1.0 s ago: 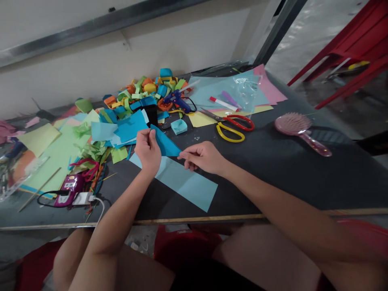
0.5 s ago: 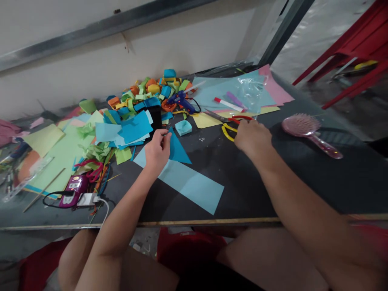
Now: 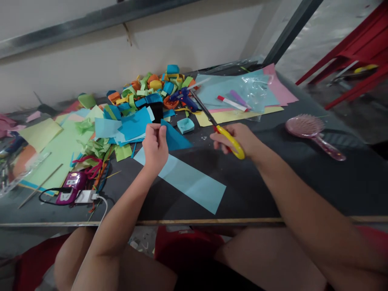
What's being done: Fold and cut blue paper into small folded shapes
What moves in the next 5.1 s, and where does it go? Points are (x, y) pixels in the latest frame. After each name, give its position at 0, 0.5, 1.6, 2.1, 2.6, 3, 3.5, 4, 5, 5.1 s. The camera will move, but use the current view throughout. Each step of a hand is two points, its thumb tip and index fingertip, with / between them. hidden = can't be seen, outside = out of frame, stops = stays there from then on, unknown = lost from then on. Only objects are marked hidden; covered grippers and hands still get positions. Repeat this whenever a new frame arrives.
folded bright blue paper: (175, 138) (176, 143) (177, 144) (176, 145) (176, 144) (175, 144) (175, 144) (174, 144) (178, 147) (177, 147)
scissors with red and yellow handles: (217, 127) (194, 152) (194, 155) stops
right hand: (206, 138)/(217, 145) (192, 150)/(194, 164) (200, 166)/(197, 168) (195, 167)/(194, 168) (189, 167)/(197, 167) (185, 167)/(200, 166) (185, 165)/(199, 166) stops

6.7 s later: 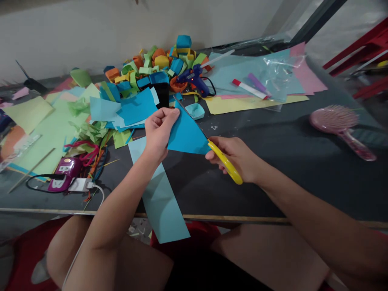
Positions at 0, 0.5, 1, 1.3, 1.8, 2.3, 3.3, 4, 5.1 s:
folded bright blue paper: (186, 136) (185, 136) (190, 135) (174, 130) (168, 134) (179, 131) (196, 114) (190, 119) (185, 122)
scissors with red and yellow handles: (212, 145) (212, 145) (229, 114) (243, 111) (250, 109) (257, 106) stops
long light blue paper strip: (159, 194) (159, 194) (159, 194) (159, 194) (159, 194) (159, 194) (159, 194) (159, 194) (140, 111)
left hand: (180, 104)/(174, 120) (181, 105)/(175, 121) (185, 109)/(181, 119) (179, 106)/(178, 114) (176, 116)/(175, 103) (183, 112)/(176, 112) (182, 117)/(173, 105) (186, 123)/(181, 134) (178, 124)/(174, 133)
right hand: (198, 155)/(210, 157) (201, 153)/(207, 158) (220, 119)/(230, 130) (237, 119)/(243, 114) (224, 116)/(229, 107) (183, 151)/(180, 138) (206, 119)/(207, 125) (203, 132)/(202, 132) (157, 81)/(164, 83)

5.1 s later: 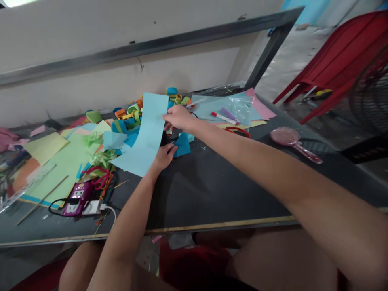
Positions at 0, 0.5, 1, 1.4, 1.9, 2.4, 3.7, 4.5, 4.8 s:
folded bright blue paper: (182, 145) (182, 146) (182, 139) (189, 142) (192, 143) (188, 145) (180, 149) (182, 149) (176, 147)
long light blue paper strip: (147, 139) (140, 131) stops
left hand: (178, 147)/(175, 155) (177, 146)/(174, 154) (173, 145)/(173, 144) (180, 149)/(184, 144) (184, 153)/(187, 148) (189, 156)/(182, 133) (177, 143)/(177, 139) (182, 148)/(173, 137) (181, 148)/(172, 138)
right hand: (160, 118)/(165, 120) (142, 106)/(152, 91) (198, 135)/(203, 125) (194, 139)/(192, 142) (195, 142)/(193, 146) (192, 146)/(192, 151) (188, 159)/(186, 147) (186, 164)/(183, 146) (187, 165)/(183, 143)

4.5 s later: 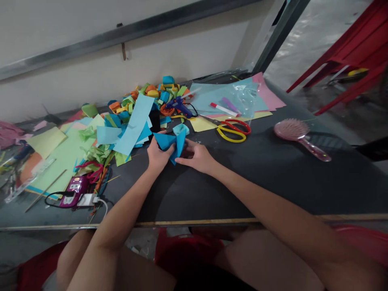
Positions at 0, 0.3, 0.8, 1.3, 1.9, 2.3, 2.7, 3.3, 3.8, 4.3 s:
folded bright blue paper: (173, 145) (167, 143) (167, 144) (168, 143) (182, 143) (179, 145) (175, 145) (185, 139) (188, 138) (189, 145)
left hand: (173, 144)/(165, 132) (173, 144)/(163, 133) (172, 144)/(163, 131) (165, 145)/(161, 133) (170, 151)/(179, 133) (172, 149)/(180, 132) (172, 152)/(172, 131) (173, 152)/(182, 141) (179, 154)/(188, 144) (176, 147)/(178, 150)
right hand: (176, 161)/(175, 141) (177, 162)/(175, 139) (175, 166)/(173, 139) (179, 162)/(174, 143) (182, 163)/(180, 158) (180, 166)/(179, 161) (180, 167)/(175, 161) (179, 165)/(179, 162) (181, 161)/(186, 163) (186, 156)/(191, 161)

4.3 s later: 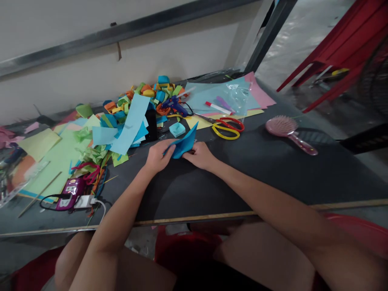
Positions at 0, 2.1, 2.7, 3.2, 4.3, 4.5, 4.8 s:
folded bright blue paper: (185, 143) (186, 174) (180, 156) (182, 157) (188, 155) (188, 156) (175, 141)
left hand: (173, 146)/(174, 148) (176, 157)/(176, 160) (180, 147)/(178, 146) (182, 146)/(179, 146) (189, 165)/(198, 161) (190, 168)/(198, 164) (182, 147)/(183, 143)
right hand: (183, 154)/(188, 159) (181, 164)/(180, 166) (180, 148)/(179, 144) (184, 142)/(184, 142) (187, 137)/(188, 134) (186, 139)/(183, 129) (179, 149)/(178, 142)

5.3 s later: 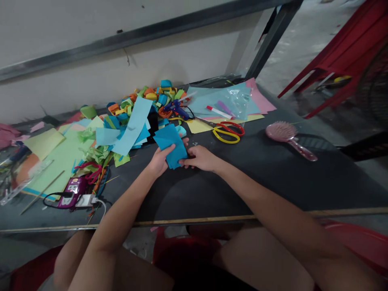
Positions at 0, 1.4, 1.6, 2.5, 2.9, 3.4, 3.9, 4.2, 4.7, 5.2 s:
folded bright blue paper: (172, 145) (183, 160) (182, 159) (181, 160) (181, 161) (182, 162) (182, 160) (180, 160) (177, 151) (172, 147)
left hand: (178, 144)/(183, 138) (177, 144)/(176, 143) (175, 143)/(176, 147) (178, 145)/(176, 147) (178, 145)/(176, 146) (181, 145)/(175, 151) (185, 150)/(180, 158) (185, 150)/(178, 159) (175, 140)/(172, 150) (169, 137)/(162, 149)
right hand: (180, 165)/(184, 164) (181, 150)/(188, 155) (182, 150)/(185, 153) (182, 153)/(184, 155) (181, 153)/(181, 154) (183, 149)/(188, 157) (187, 142)/(201, 156) (188, 143)/(192, 150) (178, 155)/(193, 161) (177, 160)/(181, 161)

